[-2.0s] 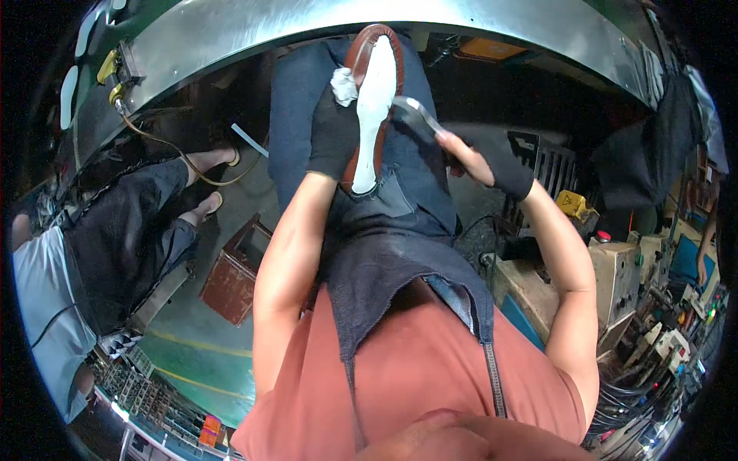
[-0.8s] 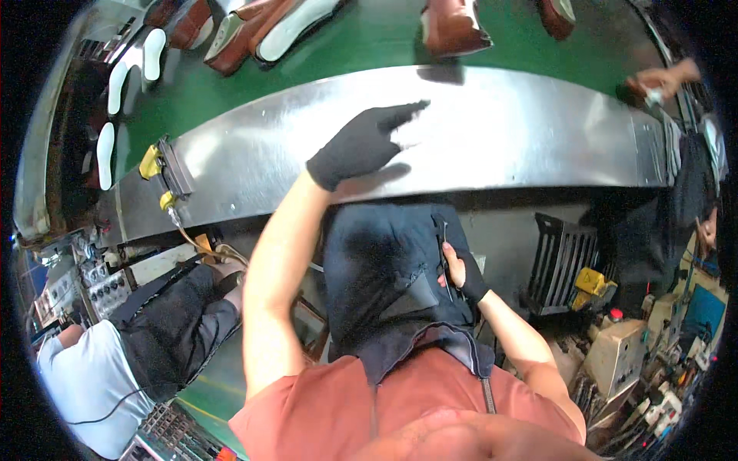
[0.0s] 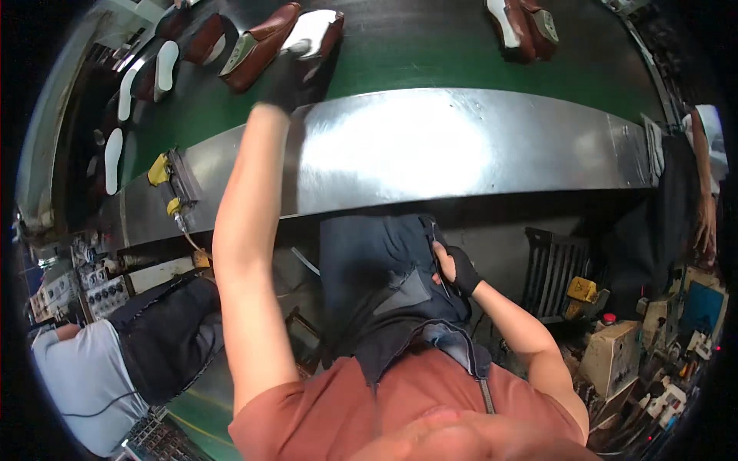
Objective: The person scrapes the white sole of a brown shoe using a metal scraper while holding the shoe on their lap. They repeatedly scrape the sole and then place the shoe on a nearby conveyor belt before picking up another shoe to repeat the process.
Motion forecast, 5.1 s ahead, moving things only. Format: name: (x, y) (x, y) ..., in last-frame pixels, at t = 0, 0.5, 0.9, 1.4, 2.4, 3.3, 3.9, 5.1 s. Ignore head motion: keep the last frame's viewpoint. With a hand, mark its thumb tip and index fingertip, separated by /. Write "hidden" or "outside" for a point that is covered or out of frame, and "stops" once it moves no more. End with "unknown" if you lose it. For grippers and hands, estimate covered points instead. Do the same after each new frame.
brown shoe with white sole: (314, 41) (381, 329) (414, 325) (398, 365) (401, 279) (409, 281) (412, 275) (414, 269)
metal pliers-like scraper tool: (439, 251) (449, 304) (413, 307) (411, 341) (429, 257) (454, 270) (452, 304) (459, 300)
left hand: (303, 50)/(311, 53) (365, 286)/(365, 268) (405, 268)/(422, 261) (381, 327)/(396, 316) (403, 260)/(391, 242) (405, 246)/(382, 222) (404, 288)/(401, 276) (417, 289)/(413, 278)
right hand: (437, 241)/(436, 266) (450, 310)/(445, 324) (423, 307)/(394, 318) (412, 346)/(408, 335) (433, 260)/(432, 277) (460, 282)/(483, 267) (458, 312)/(465, 317) (468, 311)/(478, 303)

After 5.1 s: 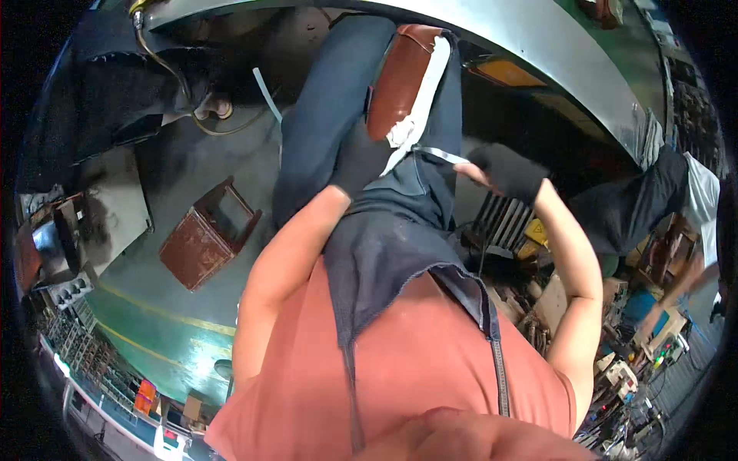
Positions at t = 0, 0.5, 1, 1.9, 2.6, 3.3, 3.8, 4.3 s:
brown shoe with white sole: (407, 95) (399, 94) (372, 128) (434, 88) (431, 117) (426, 112) (428, 111) (445, 95)
metal pliers-like scraper tool: (447, 158) (412, 144) (473, 189) (441, 143) (439, 111) (445, 115) (456, 99) (447, 157)
left hand: (397, 134)/(392, 122) (398, 158)/(386, 133) (318, 157)/(306, 107) (401, 118)/(375, 83) (392, 68)/(417, 78) (394, 93)/(407, 88) (429, 111)/(413, 73) (419, 103)/(412, 75)
right hand: (458, 171)/(467, 169) (423, 156)/(425, 163) (475, 197)/(468, 210) (446, 157)/(461, 167) (448, 131)/(461, 143) (455, 128)/(468, 140) (466, 125)/(463, 127) (450, 162)/(422, 187)

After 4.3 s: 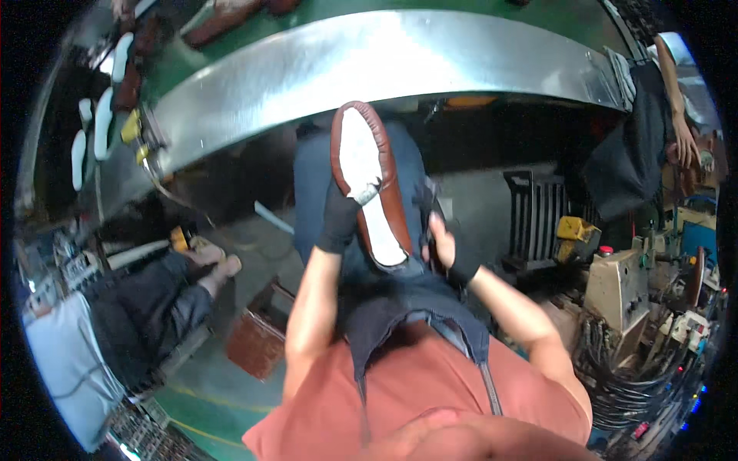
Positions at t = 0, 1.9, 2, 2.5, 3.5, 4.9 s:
brown shoe with white sole: (369, 184) outside outside hidden hidden hidden
brown shoe with white sole: (283, 6) (352, 216) (357, 215) (370, 202) (334, 251) (356, 197)
metal pliers-like scraper tool: (432, 210) (412, 191) (407, 201) (380, 205) (399, 290) (393, 169)
left hand: (377, 184)/(367, 161) (342, 150)/(351, 146) (349, 144)/(361, 146) (336, 142)/(373, 151) (318, 231)/(332, 214) (347, 185)/(346, 172)
right hand: (434, 214)/(422, 243) (425, 198)/(406, 215) (420, 207)/(399, 220) (384, 219)/(379, 229) (398, 295)/(395, 276) (395, 155)/(388, 183)

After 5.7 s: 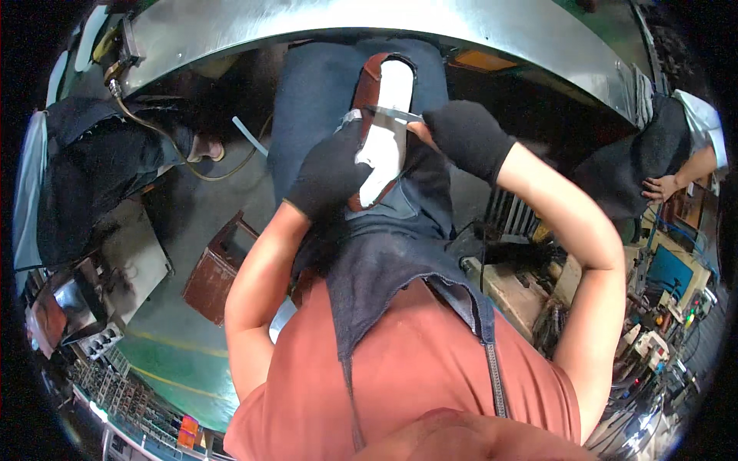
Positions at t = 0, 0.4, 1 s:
metal pliers-like scraper tool: (406, 118) (438, 107) (412, 160)
left hand: (360, 152)/(355, 115) (385, 98)/(360, 75) (378, 190)/(345, 154)
right hand: (414, 128)/(435, 129) (454, 118)/(478, 112) (420, 182)/(430, 180)

